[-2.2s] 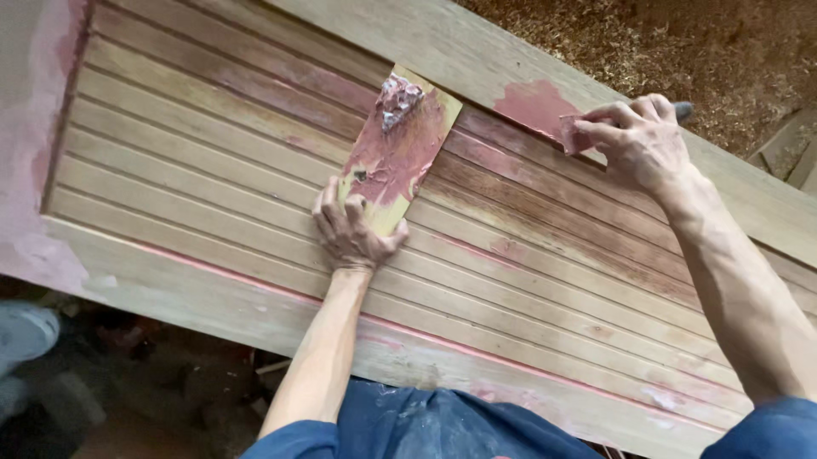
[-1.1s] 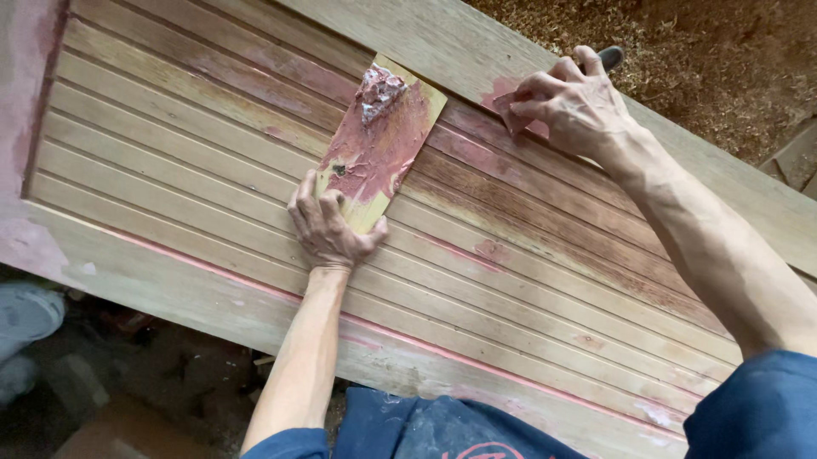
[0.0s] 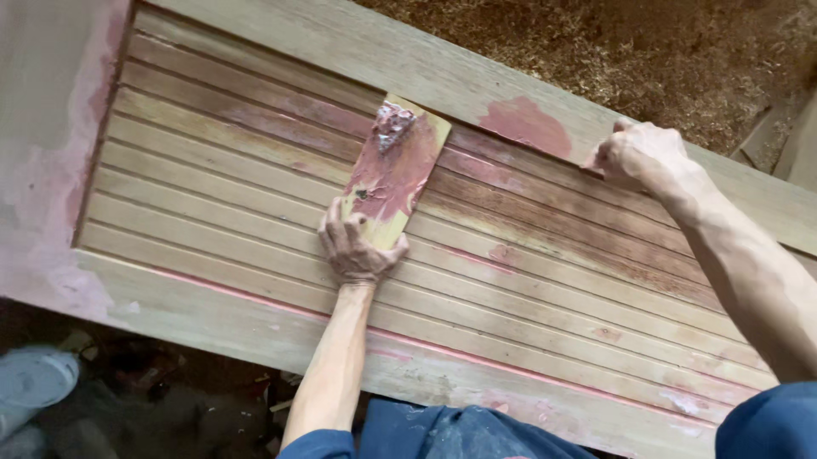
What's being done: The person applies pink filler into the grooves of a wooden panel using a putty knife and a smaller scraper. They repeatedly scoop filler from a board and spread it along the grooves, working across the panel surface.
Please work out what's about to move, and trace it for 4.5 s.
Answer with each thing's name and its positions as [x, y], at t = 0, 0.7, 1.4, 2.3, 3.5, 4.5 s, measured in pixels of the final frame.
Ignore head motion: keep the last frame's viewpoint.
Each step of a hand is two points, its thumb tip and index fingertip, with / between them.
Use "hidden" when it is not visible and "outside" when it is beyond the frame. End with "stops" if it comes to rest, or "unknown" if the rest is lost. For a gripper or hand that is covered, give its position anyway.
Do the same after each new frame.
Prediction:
putty knife with dark gray handle: [619, 150] [442, 193] [430, 197] [551, 118] [607, 140] [536, 114]
right hand: [595, 169]/[589, 158] [432, 192]/[432, 177] [411, 197]/[410, 187] [545, 138]/[522, 142] [605, 165]/[589, 151] [520, 124]/[504, 124]

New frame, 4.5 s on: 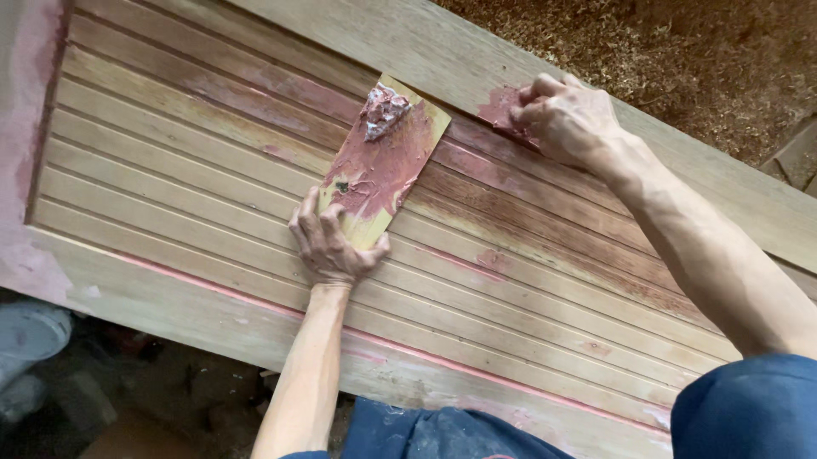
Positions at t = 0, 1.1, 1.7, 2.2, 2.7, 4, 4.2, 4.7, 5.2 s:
putty knife with dark gray handle: [549, 108] [490, 149] [466, 153] [607, 116] [572, 91] [547, 98] [582, 125] [583, 120] [446, 164]
left hand: [378, 230]/[339, 208] [362, 224]/[319, 199] [361, 223]/[317, 196] [375, 225]/[336, 201] [380, 234]/[341, 210] [377, 229]/[336, 204] [377, 227]/[336, 206] [379, 227]/[338, 205] [369, 221]/[329, 193]
right hand: [530, 119]/[513, 117] [506, 140]/[521, 136] [490, 134]/[485, 116] [587, 139]/[555, 134] [570, 121]/[535, 128] [535, 124]/[519, 113] [569, 140]/[553, 130] [571, 143]/[571, 120] [451, 177]/[440, 148]

